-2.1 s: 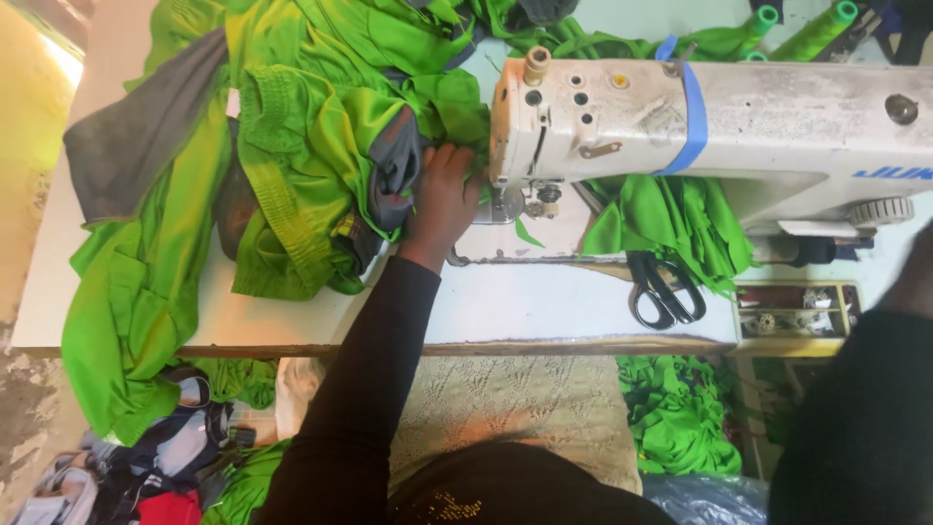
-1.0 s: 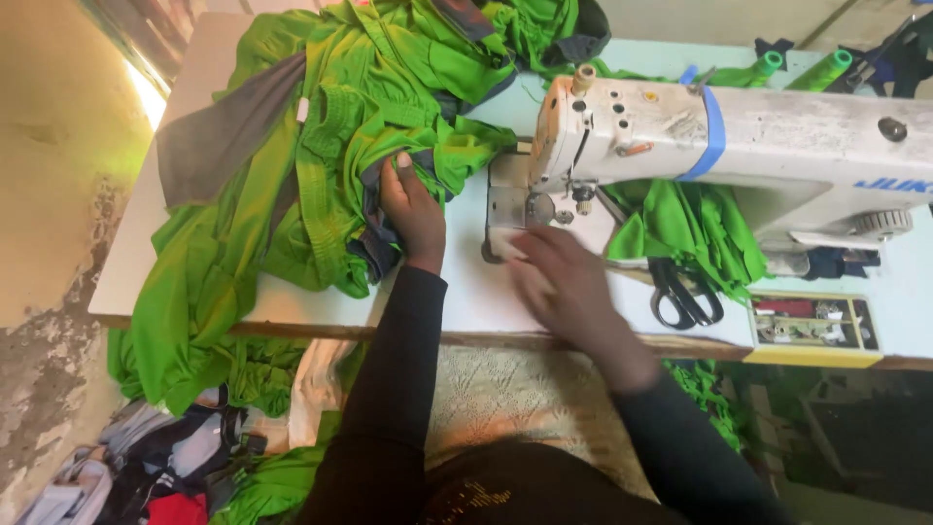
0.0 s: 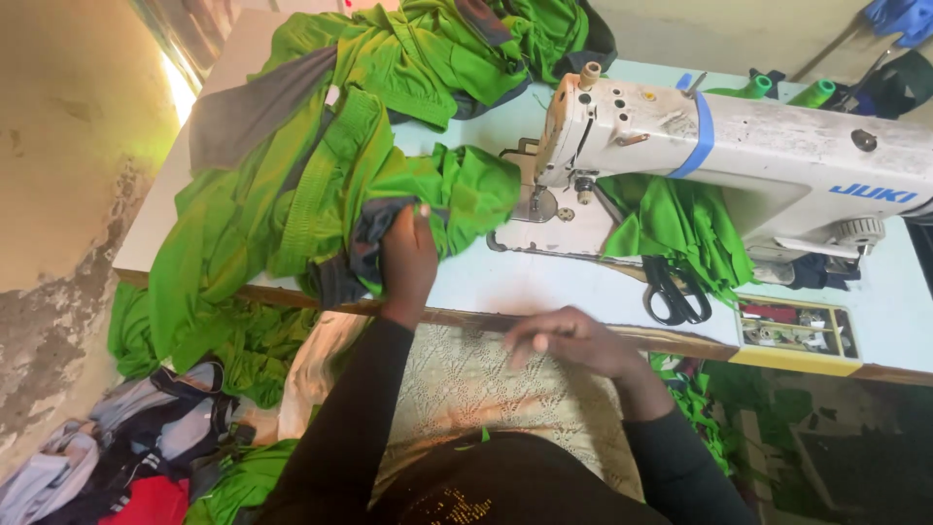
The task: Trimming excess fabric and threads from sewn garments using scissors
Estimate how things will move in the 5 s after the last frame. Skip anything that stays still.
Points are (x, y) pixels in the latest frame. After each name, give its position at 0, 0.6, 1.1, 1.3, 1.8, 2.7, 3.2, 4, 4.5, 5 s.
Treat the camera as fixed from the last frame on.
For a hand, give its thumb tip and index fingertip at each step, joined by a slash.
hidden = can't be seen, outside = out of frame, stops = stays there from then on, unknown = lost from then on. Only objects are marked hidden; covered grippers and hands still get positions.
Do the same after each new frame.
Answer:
green and grey shorts with elastic waistband: (382, 211) (436, 294) (428, 302) (432, 302) (625, 324) (477, 395) (476, 397) (543, 374) (535, 352) (515, 356)
left hand: (427, 217)/(430, 216) (515, 294)/(482, 298) (483, 324)/(468, 310) (475, 307)/(469, 293) (594, 232)/(582, 237) (505, 333)/(517, 334) (496, 344)/(558, 303) (563, 332)/(546, 320) (510, 272)/(492, 270) (495, 251)/(486, 255)
right hand: (545, 333)/(516, 344) (582, 258)/(567, 254) (564, 309)/(569, 299) (581, 292)/(566, 296) (699, 293)/(686, 310) (526, 427)/(522, 431) (519, 371)/(516, 363) (571, 326)/(560, 314) (550, 343)/(553, 334) (534, 357)/(534, 323)

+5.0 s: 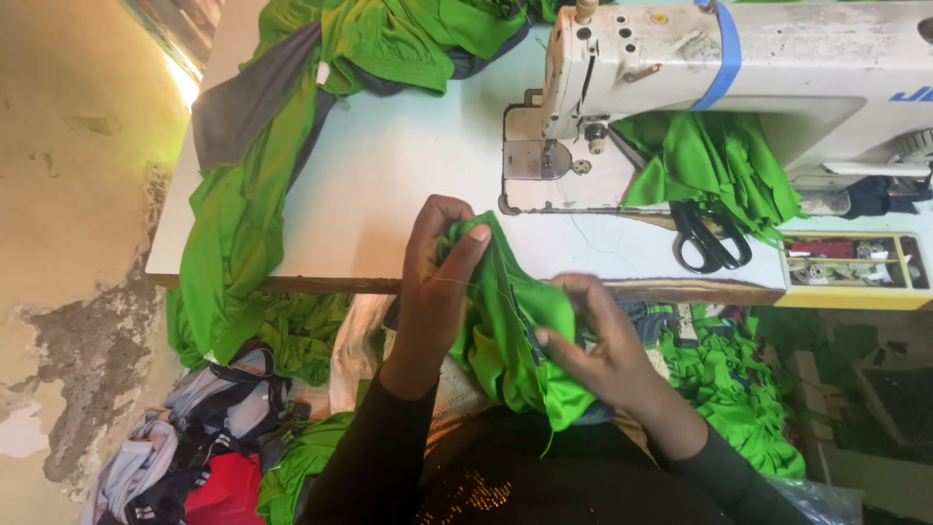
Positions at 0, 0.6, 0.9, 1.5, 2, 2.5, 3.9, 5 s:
green and grey shorts with elastic waistband: (518, 335) (504, 331) (500, 332) (524, 299) (530, 276) (527, 277) (510, 278) (524, 288)
left hand: (482, 230)/(475, 235) (479, 232)/(475, 235) (473, 223)/(469, 235) (524, 179)/(519, 180) (537, 143)/(536, 139) (537, 119)/(537, 115) (487, 169)/(486, 163) (543, 303)/(547, 292)
right hand: (541, 333)/(538, 297) (521, 329)/(529, 295) (522, 352)/(526, 335) (553, 306)/(571, 297) (563, 224)/(561, 218) (554, 208)/(556, 203) (542, 291)/(518, 296) (506, 333)/(486, 353)

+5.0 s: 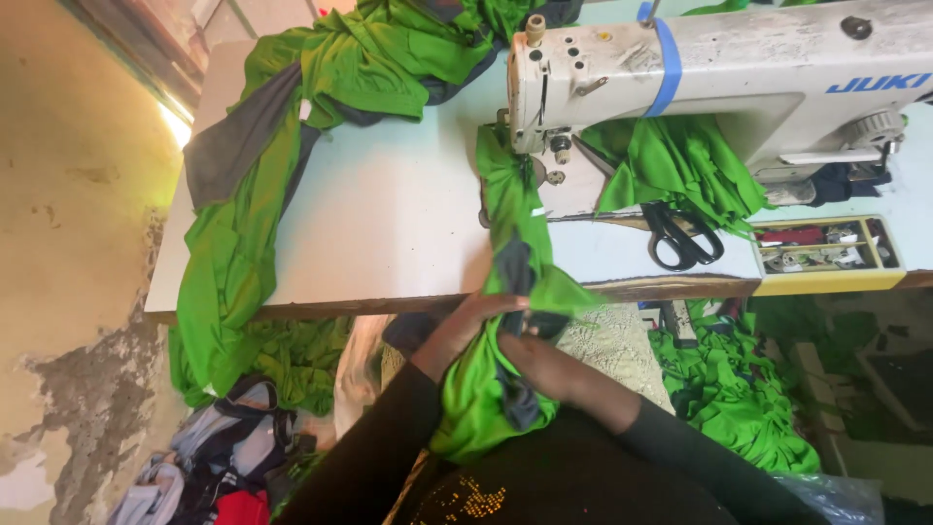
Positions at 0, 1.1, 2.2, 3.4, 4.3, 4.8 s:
green and grey shorts with elastic waistband: (507, 292) (521, 290) (512, 285) (510, 278) (486, 254) (482, 253)
left hand: (528, 305)/(533, 296) (517, 282)/(523, 232) (537, 250)/(535, 249) (530, 211)/(533, 192) (501, 234)/(486, 205) (498, 220)/(486, 198)
right hand: (492, 335)/(476, 358) (543, 329)/(559, 334) (541, 294)/(542, 285) (546, 261)/(545, 253) (491, 301)/(484, 292) (526, 220)/(534, 197)

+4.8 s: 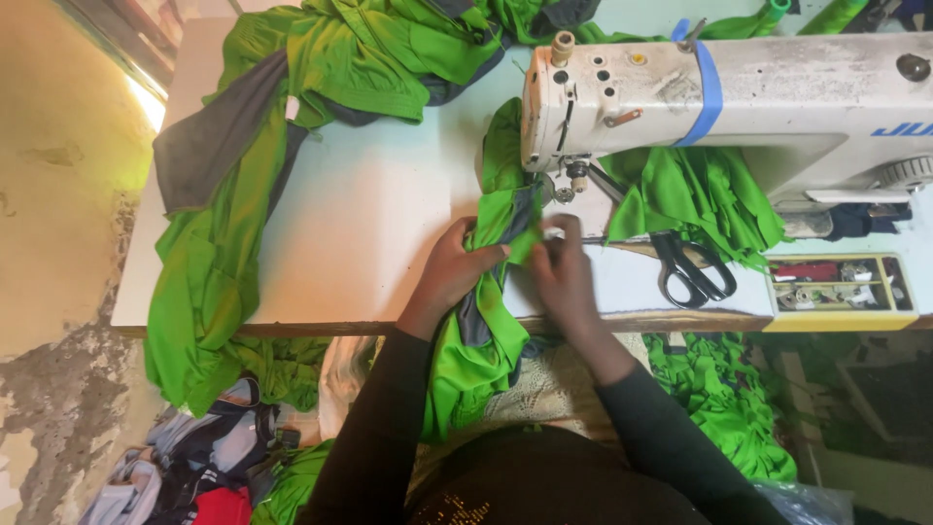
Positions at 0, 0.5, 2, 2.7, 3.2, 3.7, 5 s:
green and grey shorts with elastic waistband: (488, 284) (513, 291) (503, 305) (521, 286) (518, 284) (502, 317) (508, 358)
left hand: (508, 252)/(494, 222) (536, 287)/(538, 235) (528, 258)/(531, 233) (535, 235)/(529, 220) (534, 221)/(527, 212) (516, 272)/(491, 249) (496, 452)/(454, 478)
right hand: (537, 250)/(547, 226) (546, 286)/(548, 261) (683, 236)/(683, 217) (774, 210)/(769, 208) unknown

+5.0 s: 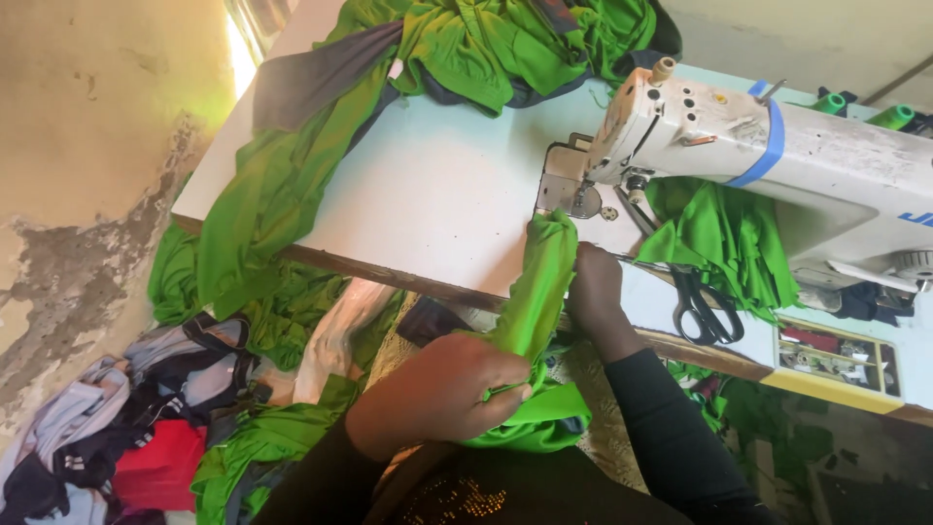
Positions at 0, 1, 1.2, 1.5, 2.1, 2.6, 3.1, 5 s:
green and grey shorts with elastic waistband: (532, 335) (560, 314) (562, 316) (566, 345) (518, 333) (518, 331) (586, 309) (170, 491)
left hand: (524, 391)/(482, 402) (548, 266)/(556, 270) (614, 336)/(574, 208) (591, 403)/(632, 349) (488, 220)/(497, 220) (452, 163)/(462, 192) (395, 129)/(397, 159) (342, 445)/(336, 455)
right hand: (574, 279)/(575, 269) (616, 277)/(608, 262) (669, 266)/(646, 253) (632, 209)/(620, 218) (552, 314)/(578, 251) (617, 314)/(606, 292) (745, 352)/(752, 343) (592, 304)/(591, 296)

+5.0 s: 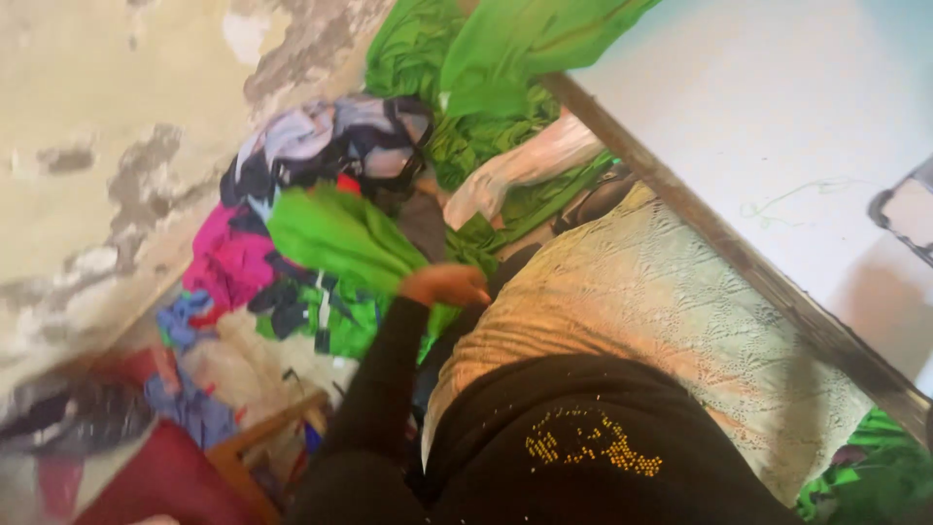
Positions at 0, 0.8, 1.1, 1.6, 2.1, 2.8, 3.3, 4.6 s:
green and grey shorts with elastic waistband: (347, 255) (397, 291) (431, 314) (431, 314) (431, 314) (431, 314) hidden hidden
black-handled scissors: outside outside outside outside (869, 418) (891, 312) outside outside
green garment with grey panels: (518, 44) (685, 229) (648, 250) (653, 264) (600, 268) (568, 241) hidden hidden
green and grey garment with white label: outside outside outside outside outside outside outside (753, 158)
left hand: (486, 302)/(475, 306) (624, 364)/(644, 369) (612, 282)/(601, 273) (728, 173)/(727, 111) (609, 197)/(604, 152) (552, 145)/(549, 125) unknown
right hand: (902, 356)/(895, 340) (888, 338)/(919, 311) outside (858, 488)/(882, 482) (741, 417)/(697, 407) (736, 359)/(771, 389) outside outside

